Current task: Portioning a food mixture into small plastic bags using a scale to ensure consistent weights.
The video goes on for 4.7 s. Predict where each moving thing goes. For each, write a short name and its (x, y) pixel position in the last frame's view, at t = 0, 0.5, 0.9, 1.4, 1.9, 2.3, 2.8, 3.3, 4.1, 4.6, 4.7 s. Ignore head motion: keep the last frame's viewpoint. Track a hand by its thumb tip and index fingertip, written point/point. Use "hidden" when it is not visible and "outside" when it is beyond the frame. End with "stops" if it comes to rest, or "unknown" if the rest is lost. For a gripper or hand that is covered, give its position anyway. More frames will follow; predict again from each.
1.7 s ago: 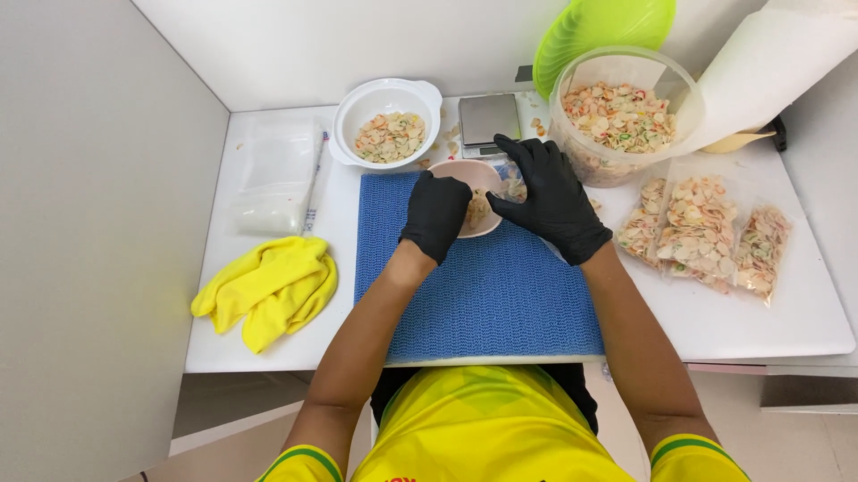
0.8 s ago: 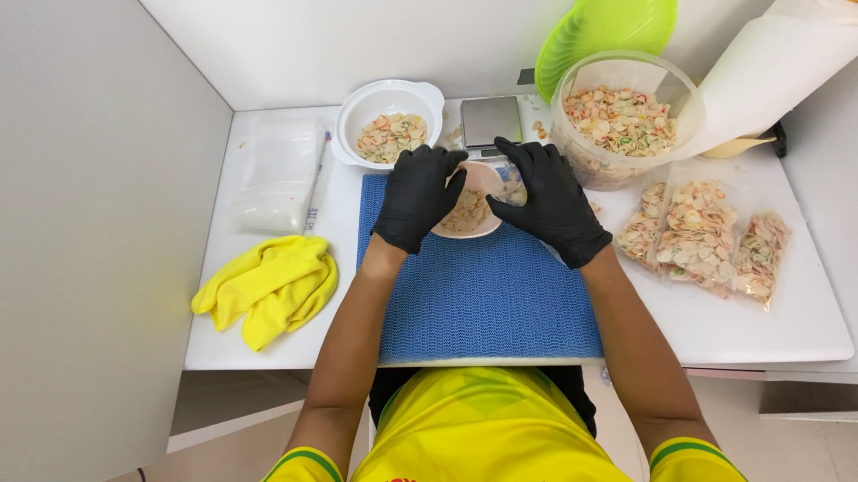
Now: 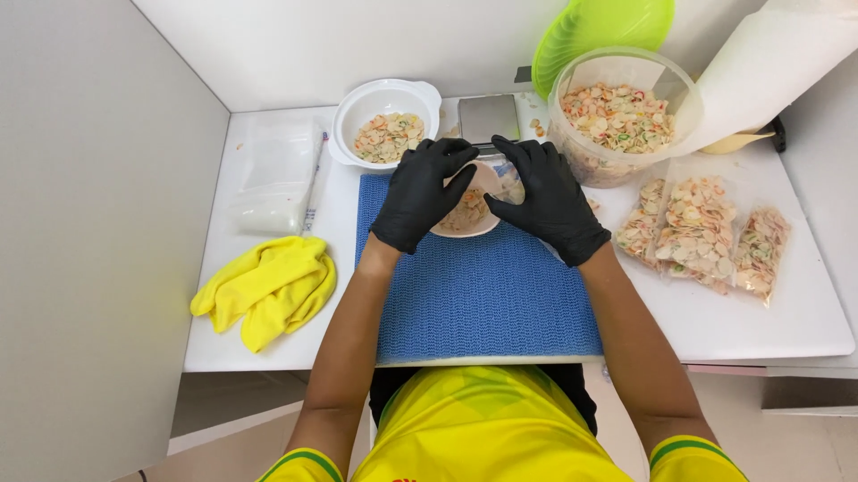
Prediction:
left hand: (476, 167)/(482, 154) (458, 194)/(458, 191) (456, 174)/(474, 149) (464, 199)/(466, 194) (474, 214)/(477, 193) (462, 191)/(460, 188) (472, 212)/(471, 195) (468, 161)/(466, 158) (440, 177)/(436, 180) (481, 167)/(483, 164) (493, 166)/(490, 158)

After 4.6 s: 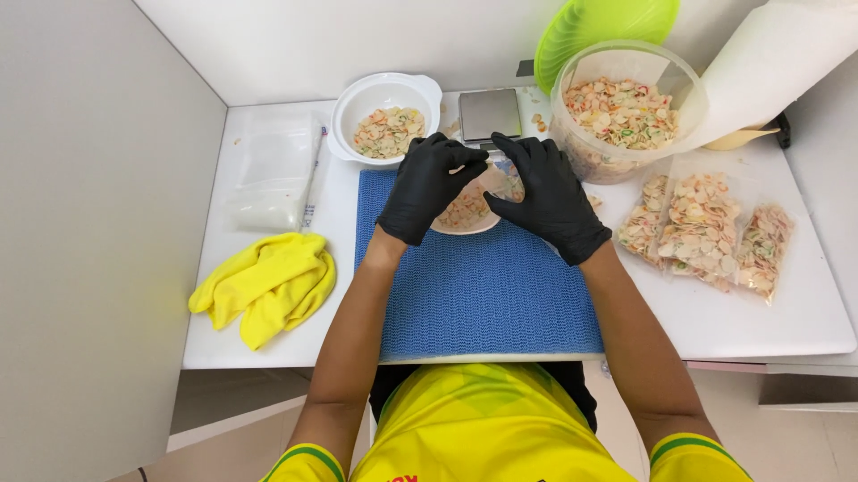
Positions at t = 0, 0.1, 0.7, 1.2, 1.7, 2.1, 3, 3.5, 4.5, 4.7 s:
small clear plastic bag: (513, 186) (513, 186) (511, 185) (513, 187) (510, 185) (512, 185) (510, 186) (532, 175) (515, 187) (515, 186)
left hand: (482, 164)/(484, 160) (495, 162)/(492, 154) (452, 204)/(451, 191) (469, 156)/(479, 146) (461, 195)/(458, 190) (467, 156)/(470, 150) (478, 161)/(482, 147) (455, 155)/(454, 140) (486, 163)/(488, 141) (457, 182)/(449, 159)
right hand: (477, 198)/(492, 136) (477, 198)/(494, 135) (479, 198)/(494, 136) (480, 195)/(494, 136) (480, 198)/(494, 135) (482, 194)/(497, 132) (480, 195)/(494, 134) (503, 177)/(529, 106) (478, 194)/(495, 132) (484, 192)/(499, 131)

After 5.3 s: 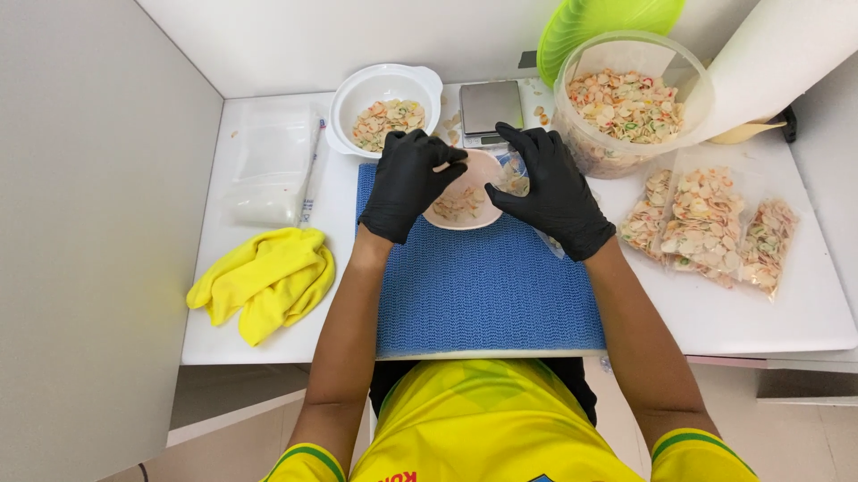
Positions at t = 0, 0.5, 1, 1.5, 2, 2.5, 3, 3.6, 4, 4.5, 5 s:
small clear plastic bag: (516, 179) (517, 179) (516, 179) (518, 177) (518, 177) (515, 180) (544, 170) (525, 174) stops
left hand: (464, 168)/(461, 157) (468, 179)/(466, 166) (468, 187)/(467, 183) (471, 160)/(469, 148) (478, 197)/(475, 189) (493, 160)/(503, 145) (465, 198)/(467, 177) (457, 195)/(458, 180) (450, 192)/(448, 187) (490, 166)/(492, 154) (469, 208)/(472, 188)
right hand: (482, 189)/(496, 127) (485, 184)/(502, 122) (485, 187)/(501, 122) (489, 180)/(507, 116) (488, 183)/(506, 119) (480, 189)/(498, 125) (512, 161)/(545, 94) (491, 179)/(512, 113) (488, 180)/(509, 115) (476, 201)/(492, 131) (483, 189)/(504, 123)

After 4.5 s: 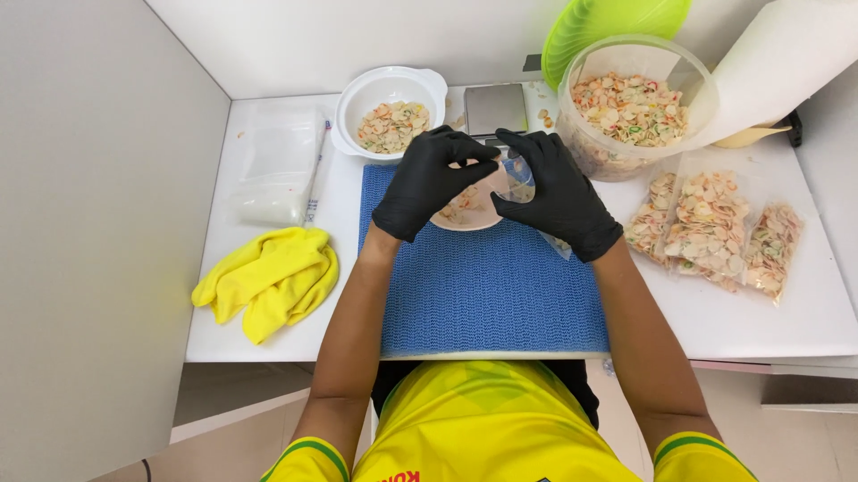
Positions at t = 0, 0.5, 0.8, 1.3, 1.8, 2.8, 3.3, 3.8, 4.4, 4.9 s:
small clear plastic bag: (521, 183) (524, 180) (525, 180) (524, 179) (525, 179) (524, 178) (523, 179) (523, 180) (523, 179) (544, 171)
left hand: (494, 167)/(495, 156) (473, 210)/(475, 190) (473, 197)/(471, 190) (493, 157)/(505, 138) (471, 203)/(471, 186) (454, 188)/(449, 186) (481, 149)/(491, 135) (478, 207)/(471, 194) (504, 155)/(510, 142) (438, 166)/(423, 142)
right hand: (479, 202)/(497, 133) (487, 190)/(508, 125) (488, 189)/(507, 123) (487, 189)/(506, 124) (488, 188)/(507, 124) (489, 188)/(507, 125) (491, 185)/(507, 123) (491, 187)/(508, 124) (486, 188)/(506, 124) (511, 168)/(545, 98)

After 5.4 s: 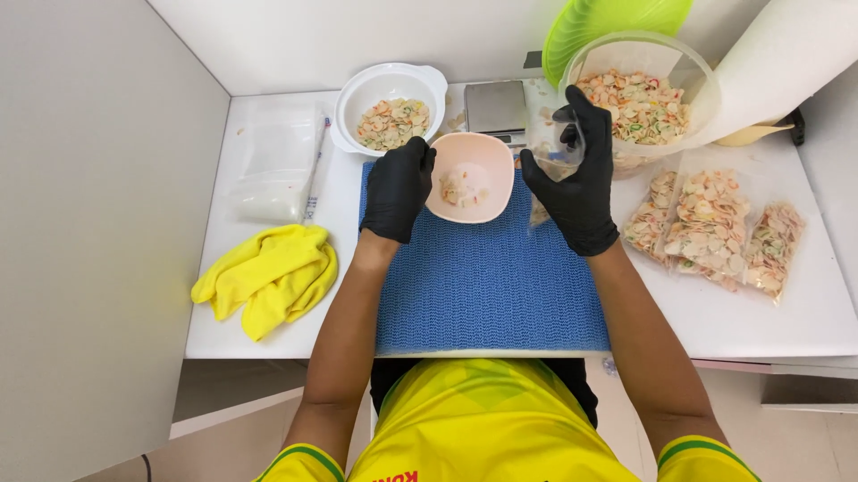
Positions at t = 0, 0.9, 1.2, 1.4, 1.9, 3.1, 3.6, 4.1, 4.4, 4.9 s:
pink plastic bowl: (469, 178) (480, 179) (472, 160) (462, 144) (417, 73) (438, 49) (489, 44) (550, 41) (555, 47) (547, 51)
small clear plastic bag: (551, 159) (550, 158) (549, 161) (545, 158) (537, 151) (511, 163) (516, 163) (522, 160) stops
left hand: (431, 152)/(423, 164) (446, 156)/(450, 153) (437, 134)/(438, 125) (416, 153)/(414, 127) (356, 72)/(361, 45) (379, 20)/(407, 42) (434, 10)/outside outside outside (530, 17)/outside
right hand: (531, 151)/(571, 93) (526, 144)/(575, 102) (522, 147)/(584, 100) (519, 145)/(574, 103) (514, 133)/(561, 81) (488, 148)/(539, 83) (483, 148)/(555, 79) (489, 146)/(562, 84) stops

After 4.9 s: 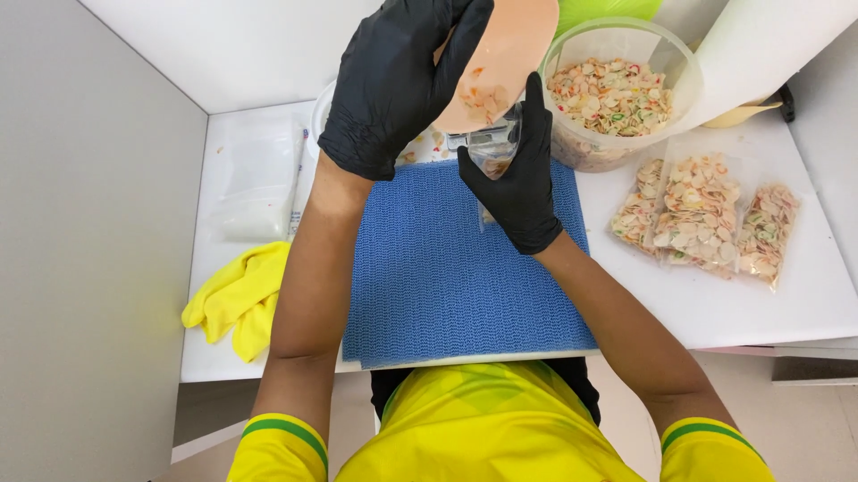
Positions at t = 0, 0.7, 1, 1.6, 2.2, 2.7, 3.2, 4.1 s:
pink plastic bowl: (495, 60) (526, 65) (525, 72) (520, 64) (415, 73) (421, 204) (406, 195) (406, 195)
left hand: (477, 24)/(482, 3) (516, 110)/(530, 37) (489, 139)/(508, 60) (482, 130)/(497, 56) (341, 80)/(343, 23) (381, 189)/(393, 177) (499, 192)/(442, 121) (524, 190)/(486, 117)
right hand: (464, 148)/(529, 88) (468, 144)/(530, 100) (467, 152)/(529, 108) (466, 148)/(527, 98) (461, 158)/(523, 93) (560, 118)/(536, 90) (581, 105)/(554, 84) (539, 44)/(517, 30)

